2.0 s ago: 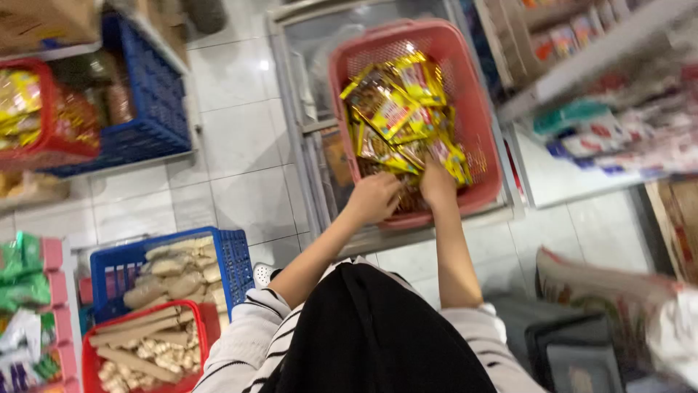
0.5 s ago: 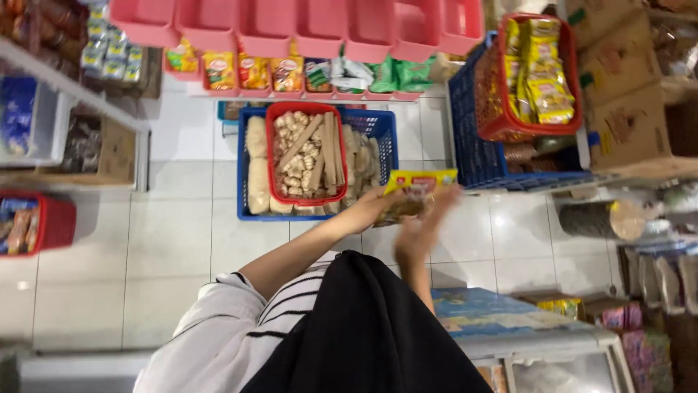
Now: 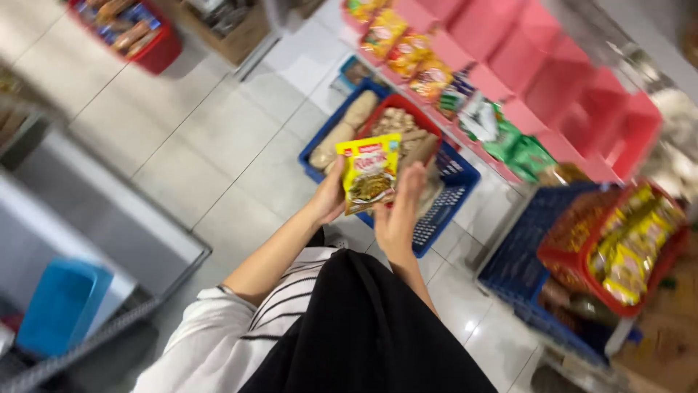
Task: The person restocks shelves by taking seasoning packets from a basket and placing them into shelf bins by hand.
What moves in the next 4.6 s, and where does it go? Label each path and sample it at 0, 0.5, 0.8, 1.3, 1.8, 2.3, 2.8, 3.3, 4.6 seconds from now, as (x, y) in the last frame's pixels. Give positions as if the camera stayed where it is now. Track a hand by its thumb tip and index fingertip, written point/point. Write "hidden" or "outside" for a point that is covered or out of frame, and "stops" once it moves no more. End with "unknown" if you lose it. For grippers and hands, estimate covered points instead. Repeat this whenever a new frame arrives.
yellow Racik seasoning packet: (370, 172) (299, 146) (234, 104) (195, 33) outside outside hidden hidden outside
left hand: (340, 155)/(374, 157) (286, 138)/(307, 136) (245, 127)/(253, 117) (212, 77)/(217, 75) outside outside outside outside (119, 237)/(141, 249)
right hand: (378, 200)/(409, 169) (339, 152)/(342, 118) (284, 118)/(285, 99) (249, 73)/(256, 58) outside outside outside outside (84, 256)/(94, 268)

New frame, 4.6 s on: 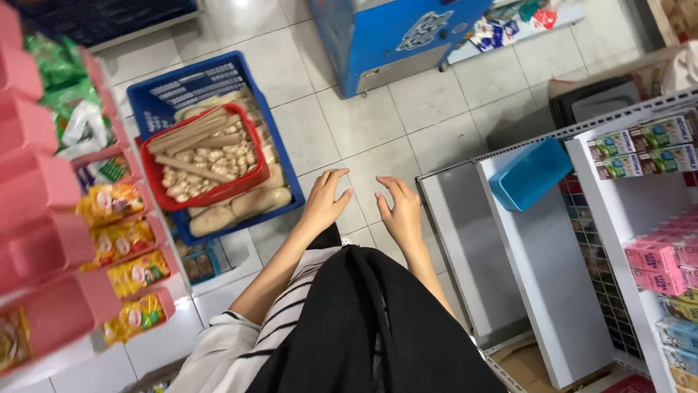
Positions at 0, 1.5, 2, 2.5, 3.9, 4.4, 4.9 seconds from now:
yellow Racik seasoning packet: hidden hidden outside outside (351, 246) (298, 271) (227, 284)
left hand: (350, 192)/(347, 170) outside outside outside (356, 262)/(340, 243) (308, 272)/(294, 278) (253, 293)/(246, 296)
right hand: (377, 196)/(379, 180) outside outside outside (356, 248)/(327, 255) (298, 244)/(294, 250) (246, 258)/(236, 251)

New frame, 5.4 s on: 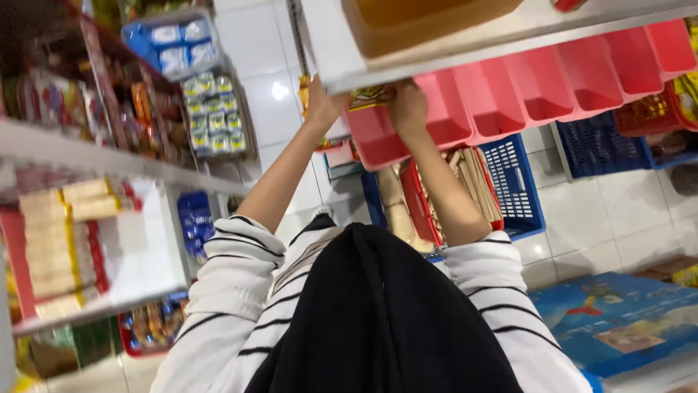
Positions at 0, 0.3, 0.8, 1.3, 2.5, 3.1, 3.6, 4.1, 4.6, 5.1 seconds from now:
yellow Racik seasoning packet: (370, 97) (368, 103) (366, 114) (363, 126) stops
left hand: (348, 90)/(339, 70) (328, 67)/(327, 65) (334, 56)/(337, 51) (332, 104)/(323, 85) outside outside outside outside outside outside
right hand: (390, 87)/(389, 84) (362, 87)/(363, 79) (337, 120)/(343, 107) (372, 171)/(387, 154) outside outside outside outside outside outside

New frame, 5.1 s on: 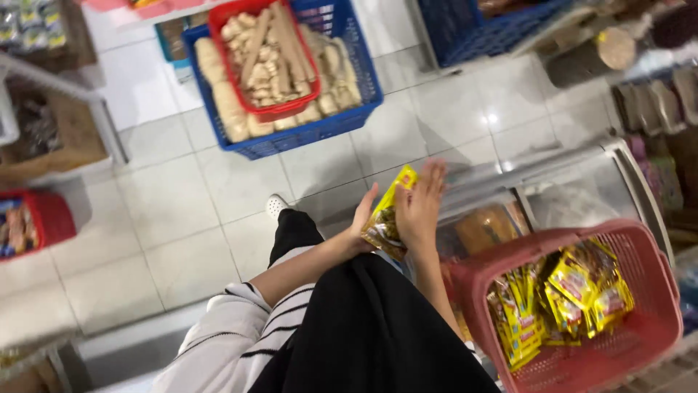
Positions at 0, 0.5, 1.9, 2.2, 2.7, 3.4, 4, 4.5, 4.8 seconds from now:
yellow Racik seasoning packet: (389, 214) (168, 166) outside outside outside hidden hidden hidden outside
left hand: (374, 187)/(408, 196) (177, 137)/(211, 111) (2, 65)/(6, 54) outside outside outside outside outside outside
right hand: (396, 185)/(428, 157) (193, 218)/(175, 182) (59, 60)/(60, 53) (2, 27)/(7, 17) outside outside outside (5, 13)/outside (52, 112)/(54, 95)

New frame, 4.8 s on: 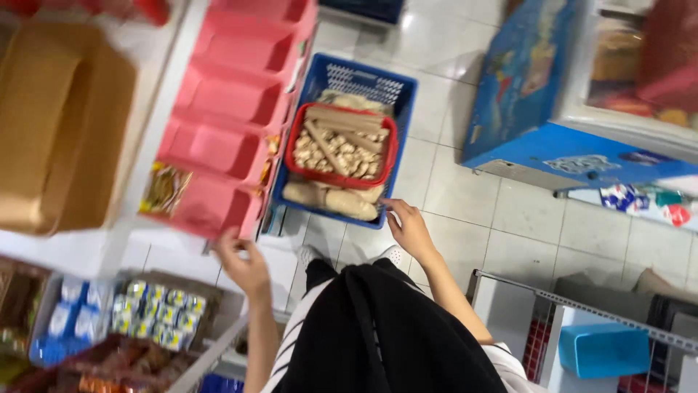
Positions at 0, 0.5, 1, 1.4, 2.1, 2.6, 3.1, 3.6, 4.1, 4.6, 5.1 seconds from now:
yellow Racik seasoning packet: hidden hidden hidden hidden outside outside outside (636, 122) (582, 208) (502, 273) (445, 337)
left hand: (244, 237)/(233, 226) (479, 247)/(487, 231) (574, 254)/(580, 240) (648, 171)/(656, 156) outside outside (672, 56)/outside (614, 133)/(624, 114) (552, 218)/(560, 192) (495, 306)/(496, 270) (446, 375)/(431, 362)
right hand: (387, 215)/(380, 199) (513, 263)/(517, 246) (611, 280)/(622, 265) (688, 195)/(696, 178) outside outside outside (651, 153)/(642, 125) (616, 225)/(595, 204) (532, 252)/(505, 240) (466, 313)/(460, 312)

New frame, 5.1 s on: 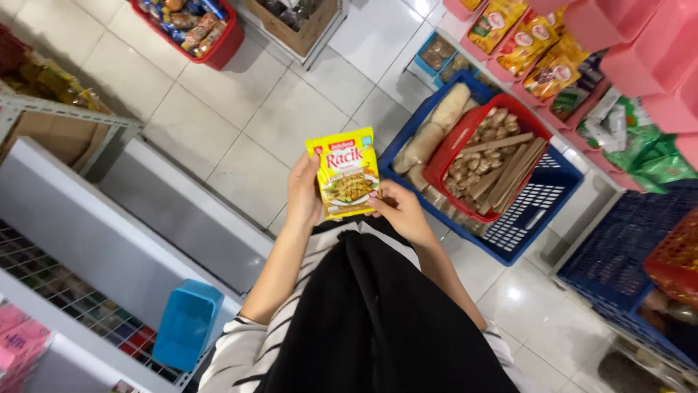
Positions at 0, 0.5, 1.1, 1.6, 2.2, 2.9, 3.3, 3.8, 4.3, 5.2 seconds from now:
yellow Racik seasoning packet: (346, 172) (352, 94) (414, 17) hidden hidden (396, 43) (396, 43) hidden hidden hidden
left hand: (317, 156)/(328, 147) (321, 120)/(325, 105) (372, 17)/(383, 7) (387, 22)/(396, 12) (360, 67)/(378, 58) (291, 300)/(302, 309) (241, 377)/(249, 387) outside outside outside
right hand: (371, 200)/(370, 195) (361, 129)/(365, 121) (410, 55)/(411, 46) (401, 18)/(415, 15) (399, 84)/(419, 70) (299, 337)/(310, 343) outside outside outside outside

